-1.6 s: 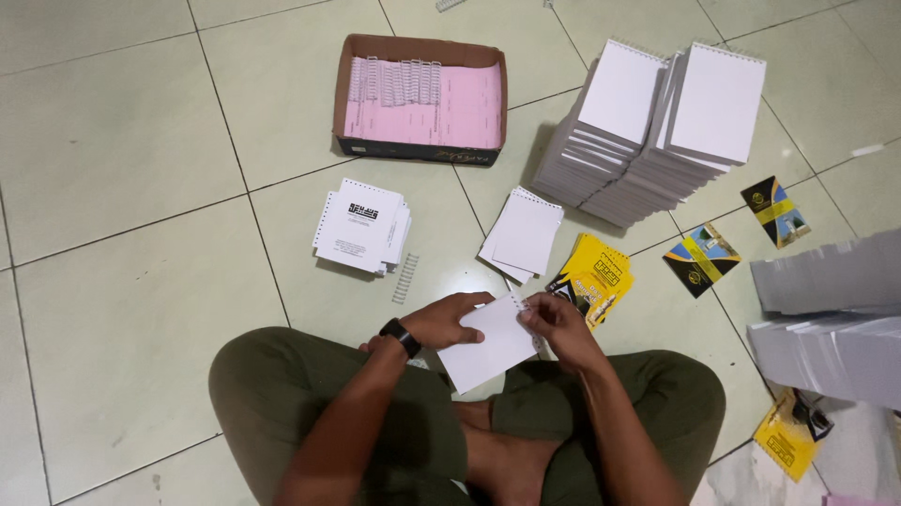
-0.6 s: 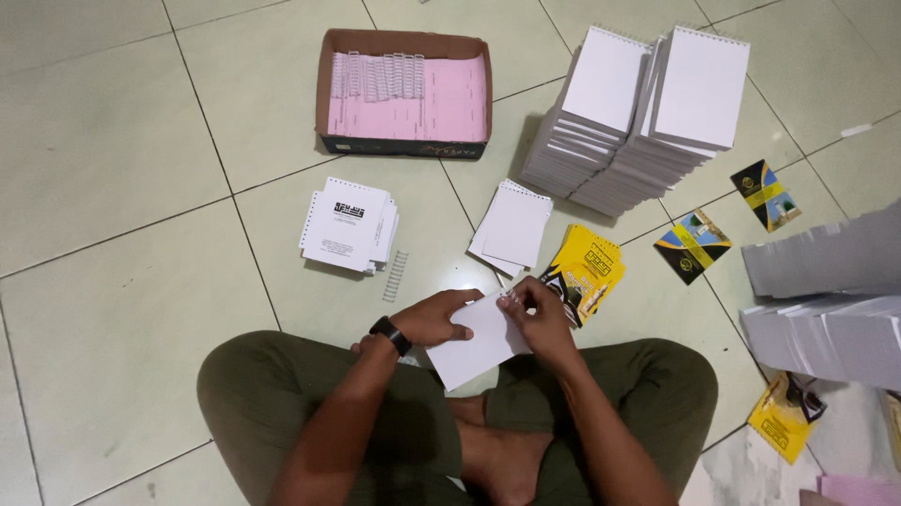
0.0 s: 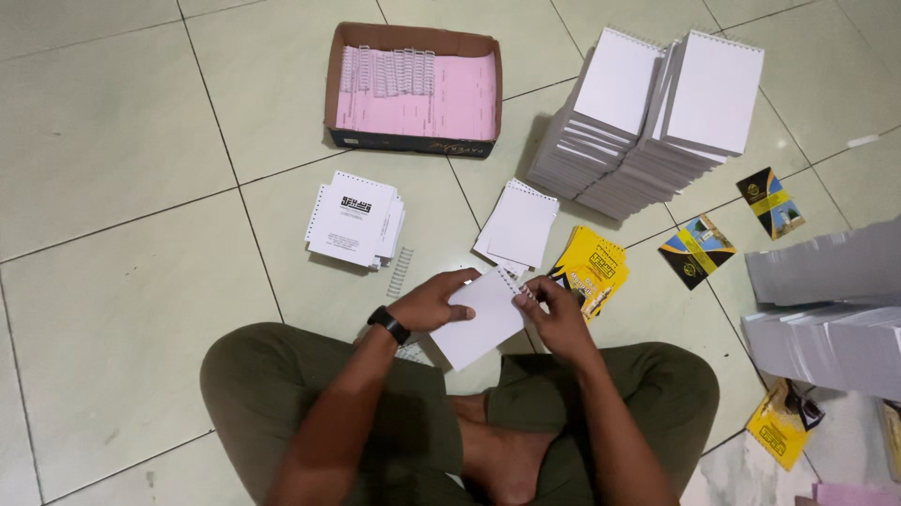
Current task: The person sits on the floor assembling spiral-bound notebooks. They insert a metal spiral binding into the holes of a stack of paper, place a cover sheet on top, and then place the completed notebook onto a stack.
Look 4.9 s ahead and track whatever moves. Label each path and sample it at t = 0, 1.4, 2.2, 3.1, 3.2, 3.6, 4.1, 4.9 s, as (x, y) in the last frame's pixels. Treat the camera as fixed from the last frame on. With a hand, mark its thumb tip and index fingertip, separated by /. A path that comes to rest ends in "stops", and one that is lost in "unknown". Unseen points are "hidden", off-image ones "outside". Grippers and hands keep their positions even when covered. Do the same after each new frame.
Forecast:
white spiral-bound notebook: (479, 320) (538, 175) (624, 81) stops
punched paper stack with black logo: (352, 219) (352, 219) (352, 219) (352, 219) (355, 214) (353, 218) (393, 252) (470, 262)
left hand: (476, 316)/(489, 281) (518, 187)/(505, 131) (599, 88)/(578, 51) (338, 215)/(320, 193) (339, 216)/(319, 194) (340, 224)/(342, 210) (397, 236)/(381, 222) (449, 265)/(445, 250)
right hand: (516, 296)/(521, 296) (539, 283)/(537, 265) (508, 294)/(505, 293) (466, 291)/(463, 282) (429, 274)/(427, 263) (363, 235)/(381, 228) (402, 273)/(409, 262) (478, 277)/(487, 258)

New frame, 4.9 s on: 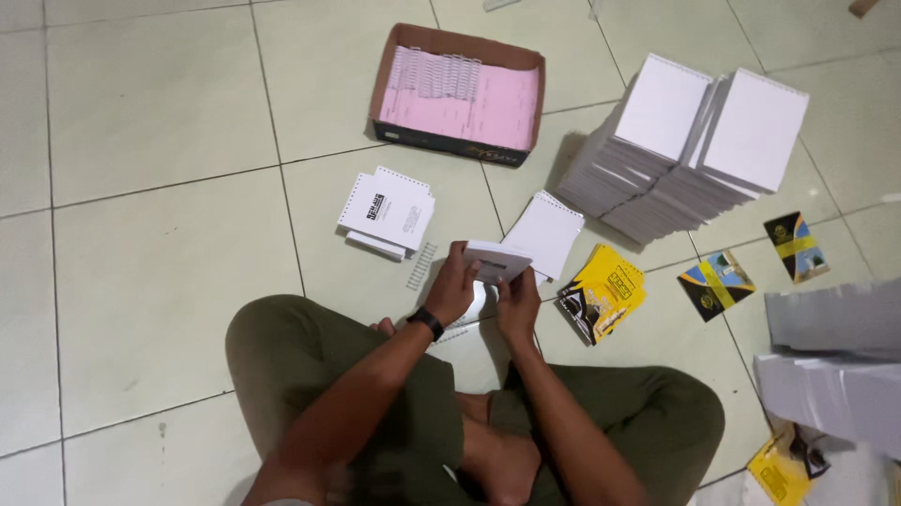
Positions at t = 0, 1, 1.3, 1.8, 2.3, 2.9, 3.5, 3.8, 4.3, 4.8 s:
punched paper stack with black logo: (496, 263) (492, 265) (495, 262) (495, 267) (493, 268) (488, 268) (486, 275) (476, 270) (463, 248) (461, 245)
yellow cover sheet: (602, 294) (602, 294) (602, 294) (602, 294) (602, 294) (608, 285) (601, 272) (487, 265) (471, 244) (467, 242)
left hand: (476, 262)/(473, 248) (471, 270)/(471, 254) (474, 271)/(475, 257) (470, 272)/(471, 258) (483, 267)/(476, 254) (479, 265)/(472, 252) (482, 271)/(478, 256) (477, 268)/(478, 251) (460, 236)/(456, 232) (463, 235)/(457, 234)
right hand: (501, 279)/(512, 262) (498, 282)/(509, 272) (508, 275)/(513, 248) (506, 286)/(509, 279) (495, 292)/(505, 276) (578, 323)/(588, 282) (606, 301)/(591, 283) (485, 304)/(474, 276) (517, 275)/(538, 232) (536, 263)/(529, 254)

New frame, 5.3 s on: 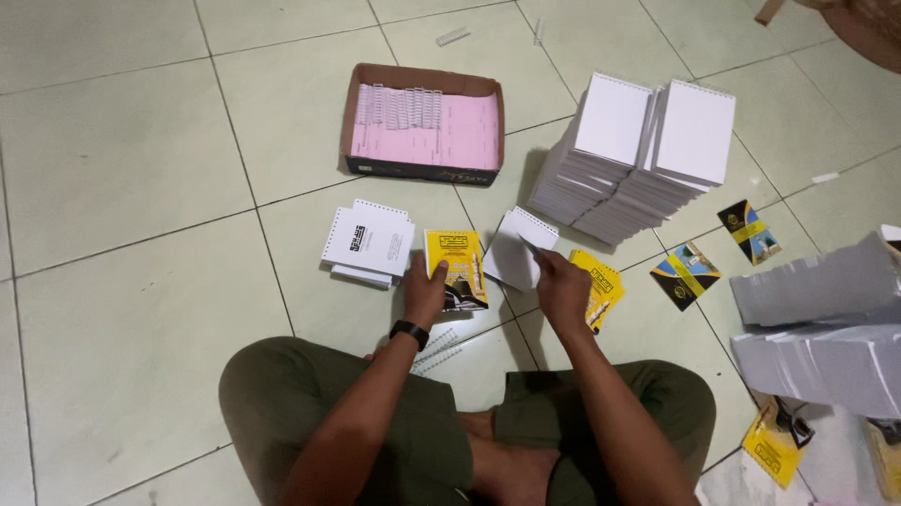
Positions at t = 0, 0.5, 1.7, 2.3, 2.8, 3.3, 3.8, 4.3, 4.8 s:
punched paper stack with black logo: (452, 274) (476, 284) (494, 294) (493, 291) (489, 294) (492, 289) (487, 292) (481, 291) (446, 260)
blank white cover sheet: (532, 246) (483, 279) hidden hidden hidden hidden hidden hidden hidden
left hand: (451, 262)/(438, 259) (466, 273)/(456, 261) (467, 305)/(469, 287) (470, 299)/(468, 291) (482, 297)/(470, 280) (481, 293)/(475, 279) (471, 296)/(458, 274) (476, 295)/(454, 270) (444, 265)/(418, 248)
right hand: (544, 261)/(538, 254) (488, 304)/(526, 265) (505, 315)/(507, 305) (502, 310)/(506, 304) (491, 313)/(497, 307) (498, 310)/(521, 283) (496, 304)/(500, 299) (486, 311)/(491, 301) (471, 321)/(476, 315)

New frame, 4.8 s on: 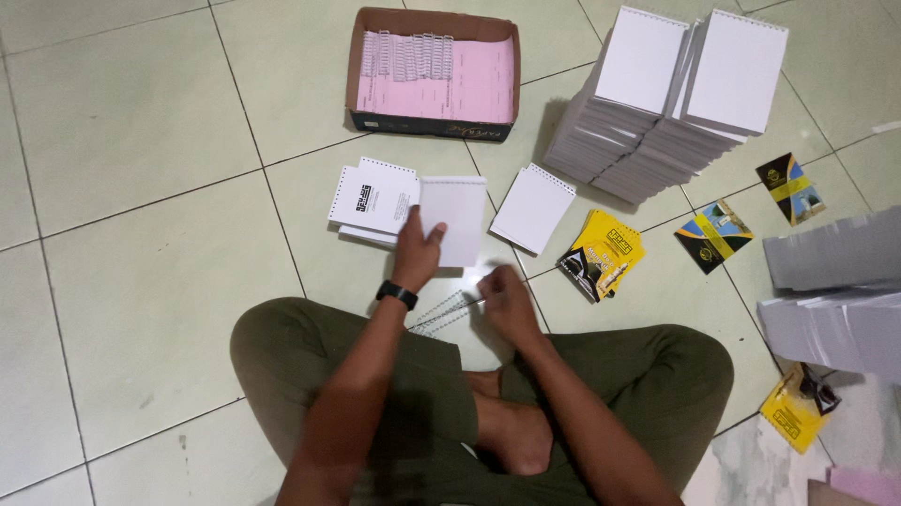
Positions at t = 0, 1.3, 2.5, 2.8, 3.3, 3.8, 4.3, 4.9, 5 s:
punched paper stack with black logo: (452, 221) (444, 218) (493, 285) (495, 289) (496, 299) (495, 308) stops
metal spiral binding: (442, 309) (453, 293) (526, 250) (528, 253) (528, 263) (531, 279) stops
left hand: (450, 225)/(423, 208) (438, 218)/(410, 202) (491, 281)/(488, 261) (498, 286)/(491, 258) (498, 291)/(490, 260) (493, 301)/(495, 271) stops
right hand: (478, 284)/(484, 277) (484, 282)/(482, 267) (531, 257)/(543, 252) (525, 258)/(532, 239) (524, 271)/(533, 242) (522, 266)/(517, 268) (520, 267)/(519, 266) (525, 261)/(523, 268) (526, 261)/(526, 270)

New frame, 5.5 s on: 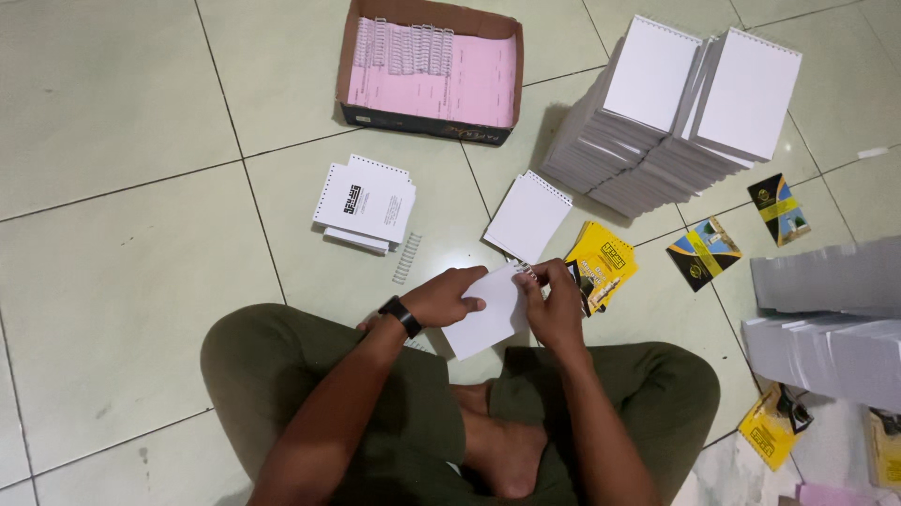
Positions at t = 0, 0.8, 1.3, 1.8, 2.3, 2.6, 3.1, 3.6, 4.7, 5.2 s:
punched paper stack with black logo: (486, 312) (494, 300) (495, 291) (485, 318) (480, 332) (486, 337) (493, 331) (498, 300) (497, 295) (498, 306)
metal spiral binding: (524, 278) (531, 261) (531, 255) (519, 285) (514, 306) (521, 306) (531, 298) (534, 268) (530, 264) (532, 274)
left hand: (483, 299)/(488, 268) (489, 291)/(490, 261) (490, 285)/(484, 256) (487, 310)/(477, 275) (476, 320)/(472, 305) (482, 325)/(479, 310) (503, 327)/(488, 286) (493, 293)/(489, 271) (485, 287)/(489, 267) (492, 296)/(494, 275)
right hand: (520, 273)/(530, 278) (533, 270)/(538, 274) (528, 269)/(532, 273) (520, 285)/(522, 298) (517, 308)/(517, 308) (526, 304)/(523, 312) (526, 304)/(529, 297) (526, 281)/(531, 278) (536, 282)/(543, 281) (538, 289)/(547, 264)

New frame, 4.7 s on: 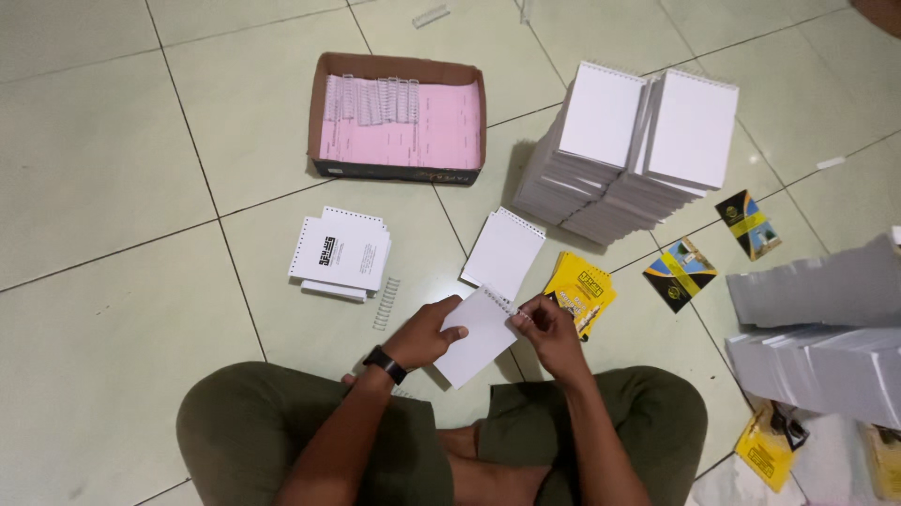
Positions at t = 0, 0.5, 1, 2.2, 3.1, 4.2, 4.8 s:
punched paper stack with black logo: (474, 337) (476, 349) (481, 361) (481, 345) (610, 91) (606, 98) (606, 98)
metal spiral binding: (504, 305) (506, 313) (518, 323) (510, 304) (619, 45) (616, 53) (616, 53)
punched paper stack with black logo: (338, 253) (338, 253) (338, 253) (338, 253) (338, 253) (331, 253) (407, 287)
left hand: (464, 329)/(467, 308) (470, 339)/(471, 316) (482, 348)/(482, 314) (475, 335)/(477, 311) (589, 117)/(578, 90) (307, 264)/(287, 240) (399, 277)/(387, 255)
right hand: (514, 319)/(521, 318) (516, 328)/(523, 301) (514, 326)/(520, 317) (515, 317)/(527, 305) (516, 306)/(513, 300) (355, 260)/(356, 227) (406, 309)/(414, 281)

